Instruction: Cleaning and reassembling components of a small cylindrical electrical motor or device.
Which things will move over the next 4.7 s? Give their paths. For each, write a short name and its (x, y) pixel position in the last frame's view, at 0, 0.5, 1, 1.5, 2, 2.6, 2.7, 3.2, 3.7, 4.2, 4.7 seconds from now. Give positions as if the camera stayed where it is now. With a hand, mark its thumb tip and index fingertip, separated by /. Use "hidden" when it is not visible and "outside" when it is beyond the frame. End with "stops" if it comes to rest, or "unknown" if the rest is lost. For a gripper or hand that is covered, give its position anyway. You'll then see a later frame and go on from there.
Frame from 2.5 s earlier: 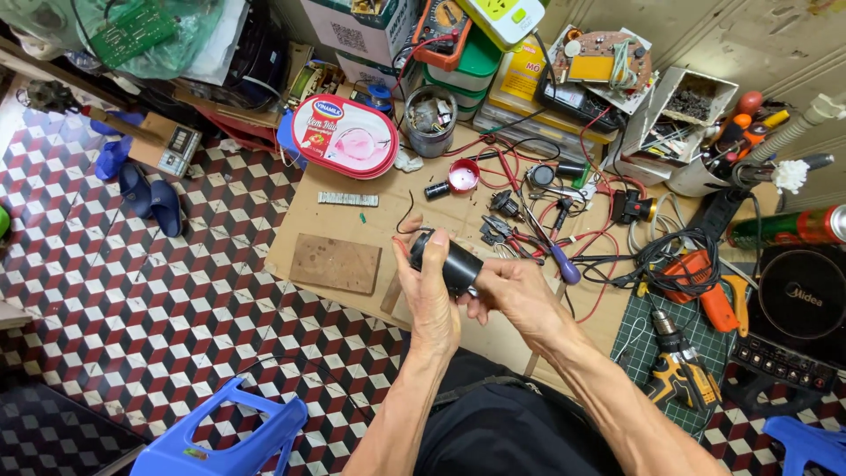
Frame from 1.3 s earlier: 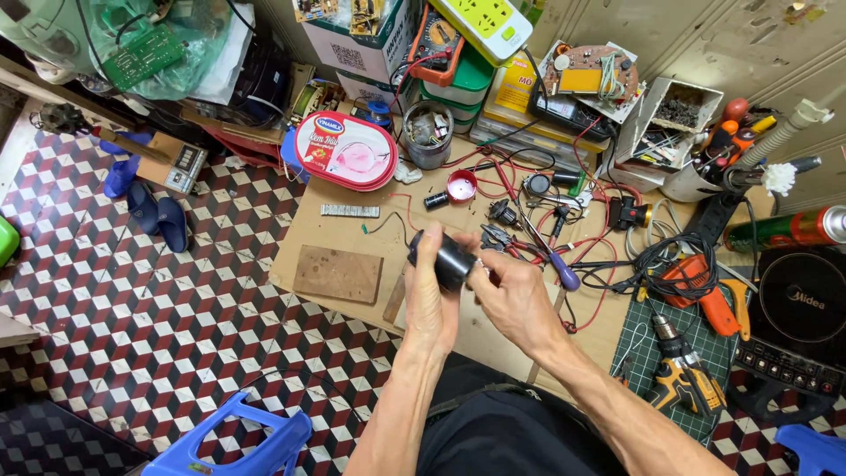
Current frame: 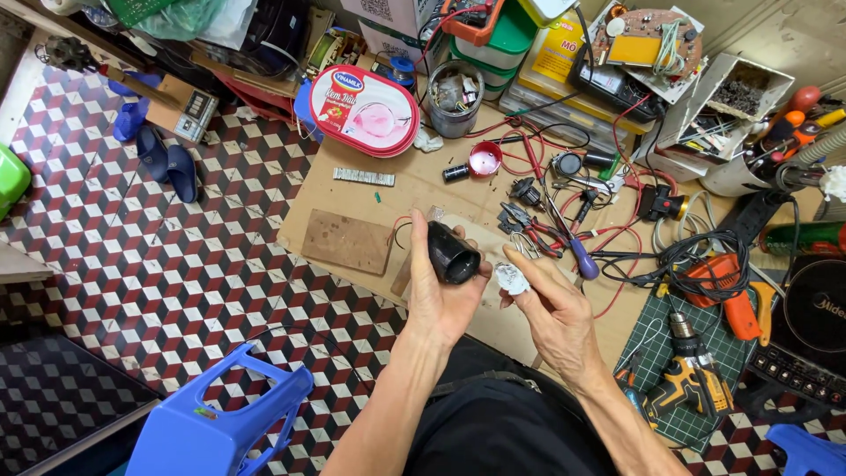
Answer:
black cylindrical motor housing: (449, 254) (456, 260) (464, 261) (477, 271) (488, 264) (499, 265) (497, 265) (485, 256) (491, 256) (512, 251) (506, 254)
crumpled white tissue wad: (510, 278) (531, 267) (474, 270) hidden hidden hidden hidden (489, 275) hidden hidden hidden
left hand: (413, 216)/(450, 230) (417, 230)/(461, 243) (425, 232)/(460, 230) (452, 236)/(477, 247) (460, 229)/(505, 266) (473, 233)/(517, 269) (464, 231)/(509, 255) (451, 226)/(486, 241) (454, 227)/(495, 256) (487, 232)/(504, 235) (481, 218)/(508, 234)
right hand: (512, 289)/(506, 251) (532, 283)/(536, 245) (488, 289)/(485, 268) (494, 289)/(500, 295) (493, 281)/(487, 307) (507, 284)/(502, 313) (504, 284)/(492, 304) (500, 278)/(487, 275) (500, 271)/(483, 276) (517, 263)/(511, 290) (510, 268)/(500, 285)

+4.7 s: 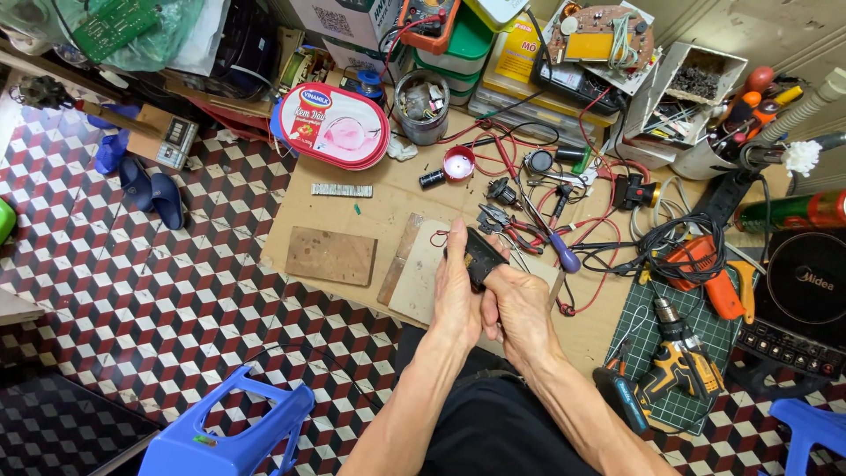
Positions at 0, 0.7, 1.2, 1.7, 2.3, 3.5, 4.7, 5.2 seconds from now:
black cylindrical motor housing: (480, 257) (472, 254) (484, 265) (472, 254) (457, 264) (423, 243) (409, 266) (414, 279)
crumpled white tissue wad: hidden (477, 275) hidden hidden hidden (419, 250) (407, 271) (413, 284)
steel ring-handled forceps: (503, 259) (503, 259) (503, 259) (503, 259) (503, 259) (503, 259) (498, 289) (494, 302)
left hand: (451, 223)/(482, 236) (430, 227)/(473, 235) (463, 226)/(485, 235) (452, 216)/(470, 227) (425, 231)/(466, 253) (397, 213)/(435, 225) (379, 241)/(418, 245) (385, 251)/(425, 260)
right hand: (485, 271)/(477, 288) (488, 277)/(474, 273) (487, 277)/(485, 306) (486, 276)/(471, 289) (465, 279)/(457, 305) (498, 303)/(518, 285) (507, 317)/(521, 298) (514, 324)/(523, 308)

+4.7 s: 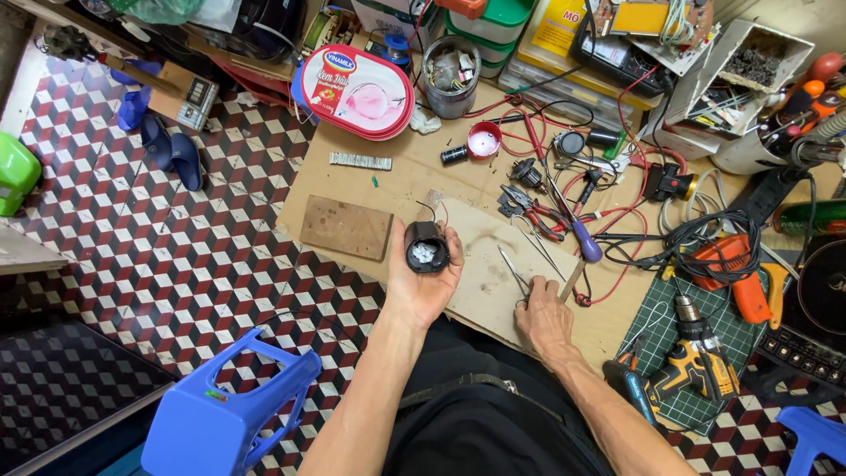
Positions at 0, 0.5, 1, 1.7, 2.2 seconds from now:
black cylindrical motor housing: (426, 247) (430, 261) (427, 276) (465, 278) (485, 258)
crumpled white tissue wad: (423, 253) (428, 266) (425, 282) (462, 284) (482, 264)
steel ring-handled forceps: (516, 276) (511, 290) (515, 292) (572, 301) (582, 294)
left hand: (396, 220)/(436, 227) (402, 231)/(442, 242) (402, 246)/(440, 256) (446, 242)/(481, 258) (463, 222)/(502, 238)
right hand: (521, 305)/(537, 287) (528, 312)/(538, 297) (489, 320)/(507, 302) (543, 331)/(565, 311) (551, 320)/(576, 297)

